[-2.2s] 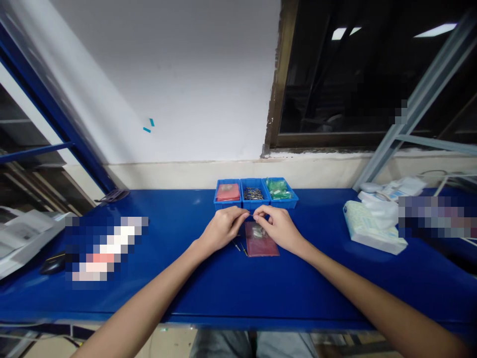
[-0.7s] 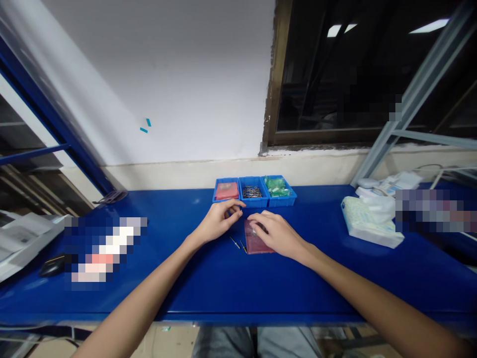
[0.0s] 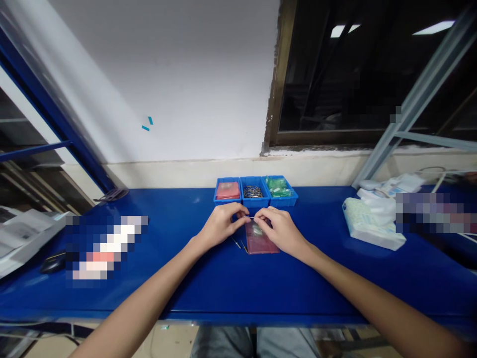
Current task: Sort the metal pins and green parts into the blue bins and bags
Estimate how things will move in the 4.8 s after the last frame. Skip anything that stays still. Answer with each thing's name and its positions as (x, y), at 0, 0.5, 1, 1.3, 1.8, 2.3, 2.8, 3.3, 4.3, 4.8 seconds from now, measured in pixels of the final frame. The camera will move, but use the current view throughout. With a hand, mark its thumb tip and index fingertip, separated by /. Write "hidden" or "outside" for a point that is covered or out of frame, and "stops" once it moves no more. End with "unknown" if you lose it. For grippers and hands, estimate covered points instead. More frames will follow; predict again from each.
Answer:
left hand: (250, 219)/(249, 216) (249, 219)/(251, 218) (249, 220)/(252, 219) (248, 217)/(251, 215) (250, 217)/(256, 215) (250, 218)/(253, 216) (249, 215)/(254, 209) (249, 215)/(253, 214) (239, 217)/(245, 217) (237, 242)/(240, 232)

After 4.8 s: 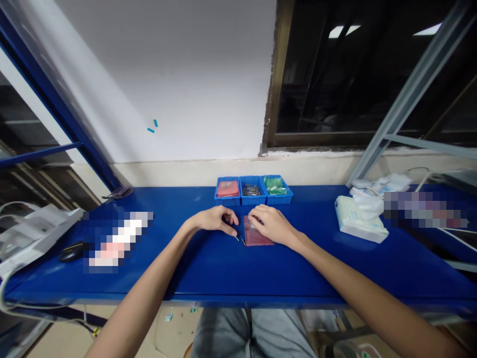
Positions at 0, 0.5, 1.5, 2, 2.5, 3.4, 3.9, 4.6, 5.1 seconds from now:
thin metal pin: (237, 238) (236, 228) (247, 212) (246, 212) (248, 212) (248, 212) (250, 206) (247, 210) (247, 212)
left hand: (236, 235)/(239, 227) (236, 230)/(236, 230) (246, 214)/(248, 211) (244, 213)/(245, 211) (246, 214)/(250, 209) (246, 214)/(247, 215) (245, 210)/(252, 203) (247, 210)/(242, 210) (248, 213)/(246, 213)
right hand: (251, 217)/(250, 223) (251, 218)/(249, 224) (252, 215)/(251, 220) (249, 215)/(250, 220) (252, 214)/(253, 220) (251, 211)/(250, 215) (253, 207)/(254, 215) (252, 212)/(251, 215) (251, 215)/(250, 213)

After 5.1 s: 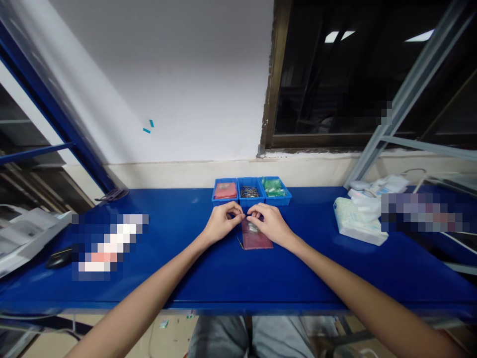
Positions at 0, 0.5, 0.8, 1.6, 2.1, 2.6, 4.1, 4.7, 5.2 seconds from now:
pink plastic bag: (256, 234) (256, 234) (256, 234) (257, 234) (253, 225) (252, 212) (248, 204) (244, 213) (247, 205)
left hand: (247, 215)/(245, 215) (248, 214)/(241, 215) (242, 219)/(237, 223) (246, 227)/(244, 223) (244, 214)/(243, 216) (245, 209)/(238, 198) (249, 212)/(245, 204) (239, 205)/(238, 192) (238, 208)/(242, 206)
right hand: (249, 218)/(248, 215) (250, 210)/(248, 213) (257, 190)/(254, 190) (258, 222)/(259, 221) (256, 214)/(257, 201) (254, 210)/(258, 204) (265, 191)/(257, 196) (251, 210)/(252, 200) (259, 201)/(256, 201)

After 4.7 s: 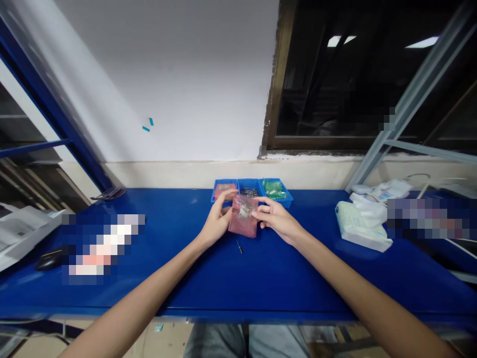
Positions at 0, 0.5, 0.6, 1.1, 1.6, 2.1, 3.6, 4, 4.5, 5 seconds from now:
pink plastic bag: (244, 216) (247, 207) (242, 211) (239, 188) (225, 191) stops
thin metal pin: (239, 247) (239, 247) (239, 247) (239, 247) (239, 247) (239, 247) (248, 239) (254, 226) (255, 220) (255, 220)
left hand: (239, 207)/(239, 194) (238, 210)/(242, 208) (236, 209)/(241, 209) (223, 187)/(224, 178) (219, 194)/(224, 188) (221, 191)/(225, 191) (242, 211)/(249, 211) (244, 219)/(251, 221) (252, 222)/(251, 223) (251, 222)/(250, 223)
right hand: (251, 213)/(252, 202) (260, 204)/(256, 204) (259, 203)/(255, 199) (245, 191)/(250, 173) (229, 193)/(232, 192) (229, 195)/(232, 195) (261, 238)/(252, 241) (264, 225)/(259, 228) (264, 218)/(259, 221) (259, 221)/(253, 222)

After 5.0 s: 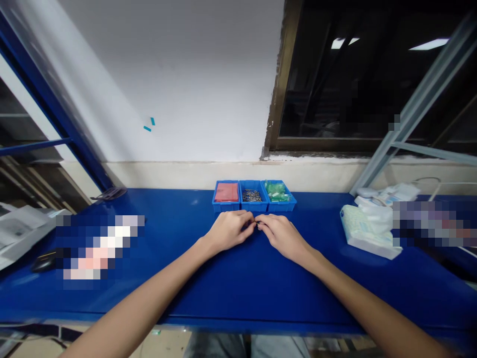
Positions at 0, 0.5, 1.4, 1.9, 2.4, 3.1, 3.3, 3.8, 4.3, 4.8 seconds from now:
thin metal pin: (256, 223) (254, 221) (254, 214) (255, 214) (252, 211) (253, 216) (256, 215) (254, 217) hidden hidden
left hand: (252, 225)/(250, 225) (254, 226)/(252, 228) (251, 216)/(254, 214) (253, 219)/(254, 218) (253, 215)/(253, 208) (250, 218)/(255, 217) (252, 219)/(258, 217) (253, 218)/(254, 217) (235, 201)/(239, 197) (221, 198)/(226, 193)
right hand: (260, 224)/(254, 225) (258, 221)/(255, 220) (256, 219)/(255, 229) (259, 214)/(258, 225) (254, 221)/(253, 228) (256, 220)/(256, 223) (259, 219)/(257, 221) (257, 219)/(256, 220) (262, 196)/(260, 198) (287, 228)/(284, 232)

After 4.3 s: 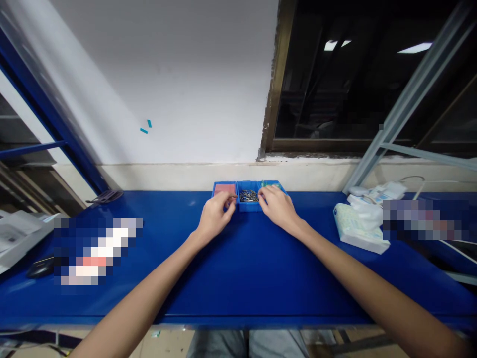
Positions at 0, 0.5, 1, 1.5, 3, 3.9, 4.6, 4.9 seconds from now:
pink plastic bag: (225, 190) (225, 190) (225, 190) (225, 190) (225, 190) (223, 211) (238, 220) (245, 220)
blue bin of pink bags: (225, 195) (225, 195) (225, 195) (225, 195) (225, 197) (222, 215) (234, 222) (243, 219)
left hand: (235, 202)/(238, 198) (221, 200)/(225, 194) (216, 229)/(216, 216) (214, 252)/(213, 231) (215, 196)/(214, 190) (214, 193)/(212, 199) (221, 182)/(229, 197) (232, 189)/(238, 193)
right hand: (260, 197)/(258, 199) (285, 227)/(283, 231) (285, 236)/(282, 234) (276, 261)/(272, 238) (240, 238)/(235, 218) (245, 234)/(236, 215) (247, 229)/(236, 211) (250, 232)/(243, 198)

